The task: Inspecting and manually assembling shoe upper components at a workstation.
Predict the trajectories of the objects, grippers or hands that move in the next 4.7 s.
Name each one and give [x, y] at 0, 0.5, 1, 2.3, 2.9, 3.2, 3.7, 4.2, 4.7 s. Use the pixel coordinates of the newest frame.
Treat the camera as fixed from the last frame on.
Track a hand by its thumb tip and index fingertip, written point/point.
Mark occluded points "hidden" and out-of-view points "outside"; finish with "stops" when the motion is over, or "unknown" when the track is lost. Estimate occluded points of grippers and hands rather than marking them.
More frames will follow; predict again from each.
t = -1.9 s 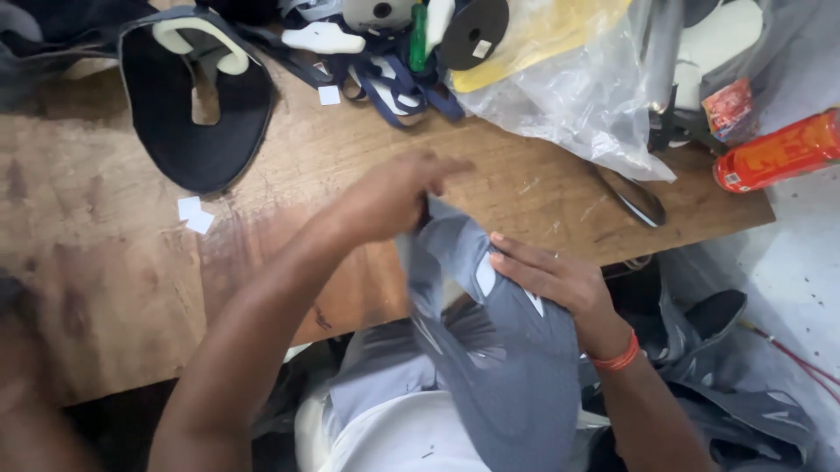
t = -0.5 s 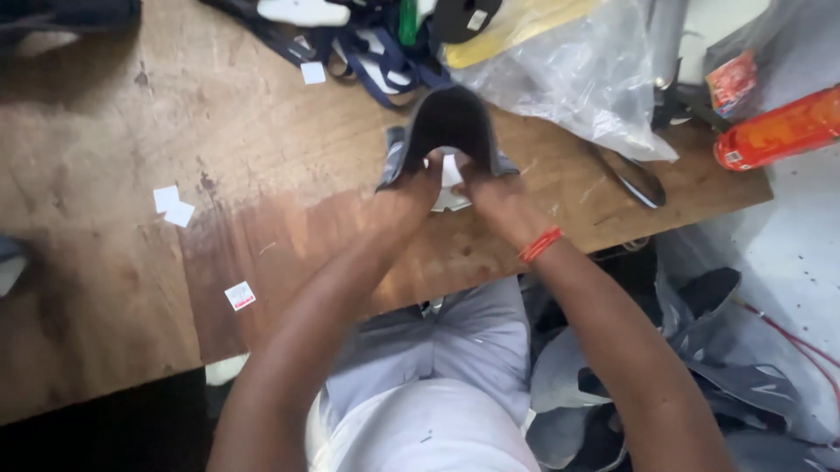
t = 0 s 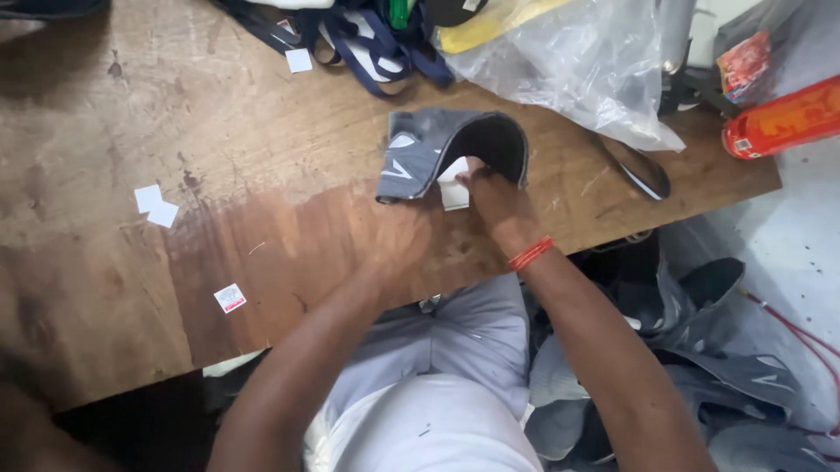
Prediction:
grey shoe upper with white logo: [449, 151] [442, 160] [469, 107] [483, 170] [464, 160] [452, 182] [458, 165] [462, 202] [455, 186]
left hand: [436, 208]/[432, 182] [458, 219]/[454, 177] [460, 200]/[448, 160] [478, 235]/[467, 198] [428, 206]/[426, 209] [436, 243]/[440, 216] [457, 172]/[468, 186] [447, 229]/[473, 195] [433, 263]/[430, 265]
right hand: [462, 181]/[469, 172] [427, 200]/[424, 183] [437, 145]/[444, 128] [474, 209]/[472, 200] [474, 221]/[473, 201] [457, 211]/[457, 193] [472, 224]/[466, 203] [473, 244]/[471, 185] [464, 245]/[457, 208]

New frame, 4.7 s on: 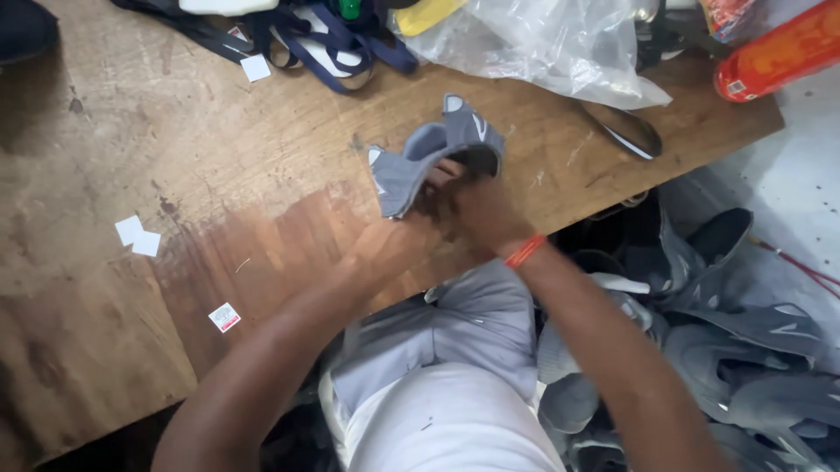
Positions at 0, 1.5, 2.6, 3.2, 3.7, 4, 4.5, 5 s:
grey shoe upper with white logo: [433, 157] [383, 163] [408, 172] [415, 175] [413, 173] [418, 177] [405, 162] [442, 170]
left hand: [421, 240]/[420, 241] [392, 166]/[395, 148] [416, 178]/[412, 141] [423, 189]/[423, 152] [418, 211]/[419, 177] [415, 234]/[419, 202] [434, 234]/[442, 193] [438, 202]/[418, 154]
right hand: [448, 217]/[437, 181] [422, 173]/[420, 160] [460, 200]/[453, 183] [428, 217]/[439, 179] [450, 209]/[433, 187] [437, 189]/[422, 160] [447, 172]/[457, 118] [416, 295]/[420, 286]

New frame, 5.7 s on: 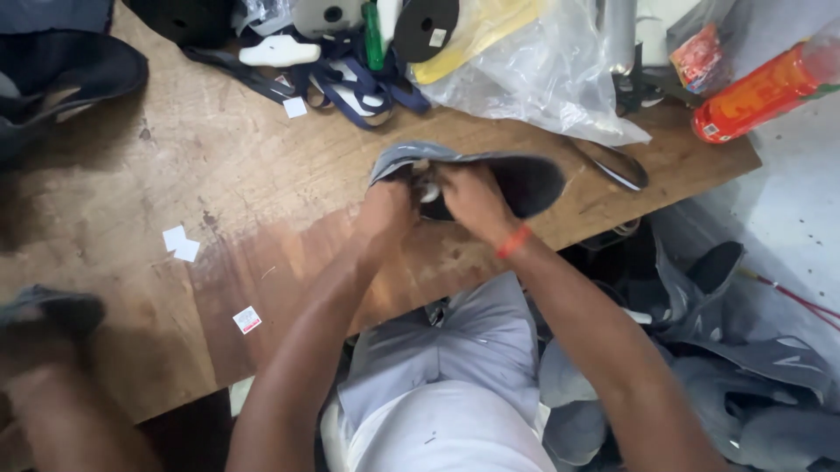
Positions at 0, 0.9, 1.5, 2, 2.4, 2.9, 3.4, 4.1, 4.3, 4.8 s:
grey shoe upper with white logo: [466, 170] [456, 157] [461, 161] [463, 162] [464, 171] [459, 177] [457, 170] [456, 158] [445, 169] [589, 220]
left hand: [414, 197]/[410, 174] [408, 208]/[420, 187] [409, 207]/[424, 174] [418, 198]/[426, 179] [431, 233]/[422, 238] [435, 240]/[439, 193] [466, 250]/[440, 195] [463, 253]/[444, 202] [447, 264]/[435, 247] [477, 194]/[480, 172]
right hand: [437, 178]/[429, 170] [439, 178]/[439, 148] [446, 182]/[451, 160] [455, 179]/[441, 163] [462, 191]/[454, 178] [464, 204]/[448, 182] [472, 205]/[447, 192] [441, 196]/[425, 178] [433, 208]/[402, 191] [400, 261]/[392, 247]

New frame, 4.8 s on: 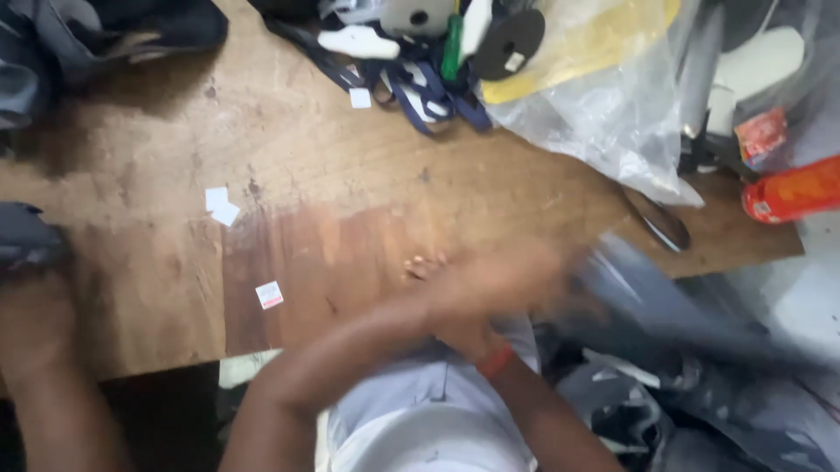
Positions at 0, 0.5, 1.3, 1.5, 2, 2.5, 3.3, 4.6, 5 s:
grey shoe upper with white logo: [118, 33] [118, 33] [322, 68] [466, 246] [491, 321] [486, 307] [465, 193] [473, 191] [473, 196]
left hand: [538, 248]/[543, 225] [258, 41]/[230, 18] [313, 163]/[315, 134] [500, 343]/[523, 316] [489, 244]/[466, 168] [440, 165]/[447, 148] [466, 226]/[468, 191] [471, 236]/[484, 202] [447, 225]/[472, 200]
right hand: [435, 290]/[429, 275] [460, 261]/[460, 240] [466, 262]/[475, 234] [509, 264]/[546, 219] [547, 290]/[540, 251] [533, 281]/[520, 247] [455, 257]/[447, 244] [491, 220]/[488, 210] [472, 224]/[474, 203]

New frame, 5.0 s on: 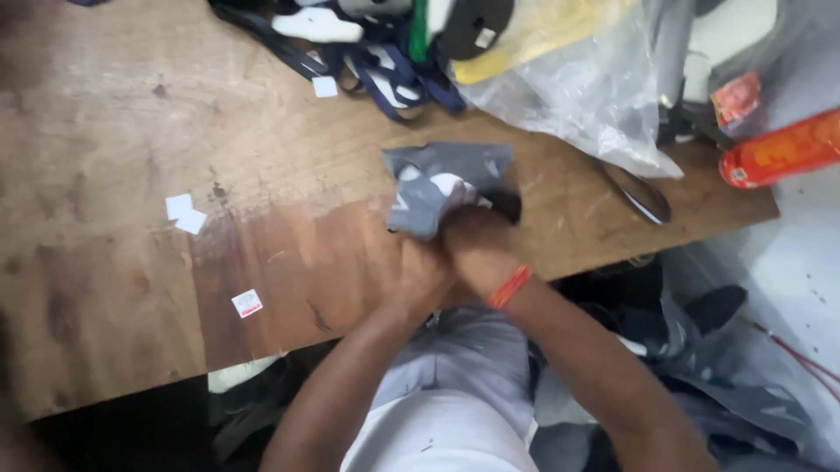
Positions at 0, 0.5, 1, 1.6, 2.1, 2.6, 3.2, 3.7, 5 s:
grey shoe upper with white logo: [450, 187] [459, 148] [461, 167] [464, 193] [470, 188] [440, 154] [435, 171] [442, 170] [455, 212]
left hand: [427, 220]/[449, 192] [465, 225]/[452, 199] [457, 205]/[452, 186] [462, 211]/[463, 183] [475, 216]/[482, 182] [429, 202]/[430, 179] [428, 209]/[432, 179] [436, 185]/[428, 125] [443, 214]/[460, 198]
right hand: [452, 217]/[452, 195] [453, 160]/[445, 137] [460, 187]/[453, 165] [448, 200]/[444, 174] [464, 214]/[459, 188] [469, 222]/[449, 203] [454, 213]/[446, 190] [464, 205]/[459, 184] [474, 229]/[457, 194]

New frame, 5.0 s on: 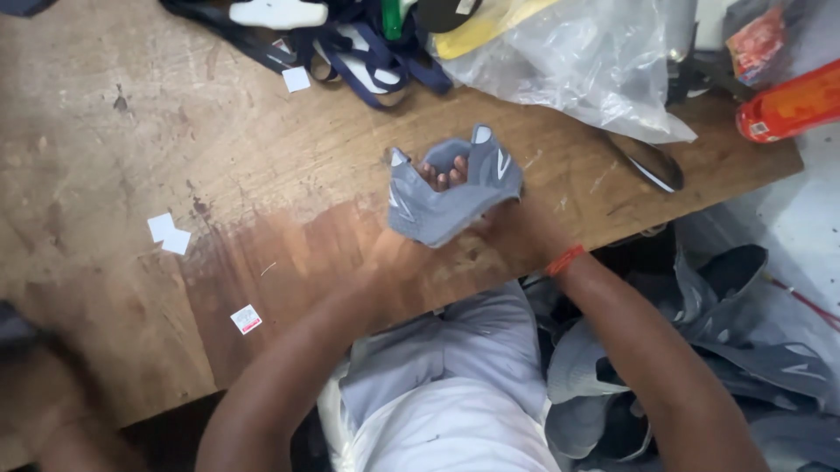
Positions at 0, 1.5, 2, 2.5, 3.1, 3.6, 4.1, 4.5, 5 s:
grey shoe upper with white logo: [450, 194] [415, 146] [410, 167] [415, 168] [414, 152] [427, 176] [429, 170] [433, 177] [399, 169]
left hand: [438, 195]/[455, 177] [424, 175]/[424, 160] [420, 175]/[416, 140] [429, 177]/[439, 152] [441, 143]/[446, 128] [425, 197]/[428, 158] [424, 185]/[429, 153] [482, 270]/[457, 218] [462, 215]/[443, 161]
right hand: [471, 212]/[451, 176] [438, 209]/[438, 187] [447, 177]/[445, 164] [462, 193]/[457, 173] [462, 179]/[458, 166] [448, 223]/[453, 185] [460, 220]/[450, 191] [430, 200]/[418, 176] [462, 151]/[443, 122]

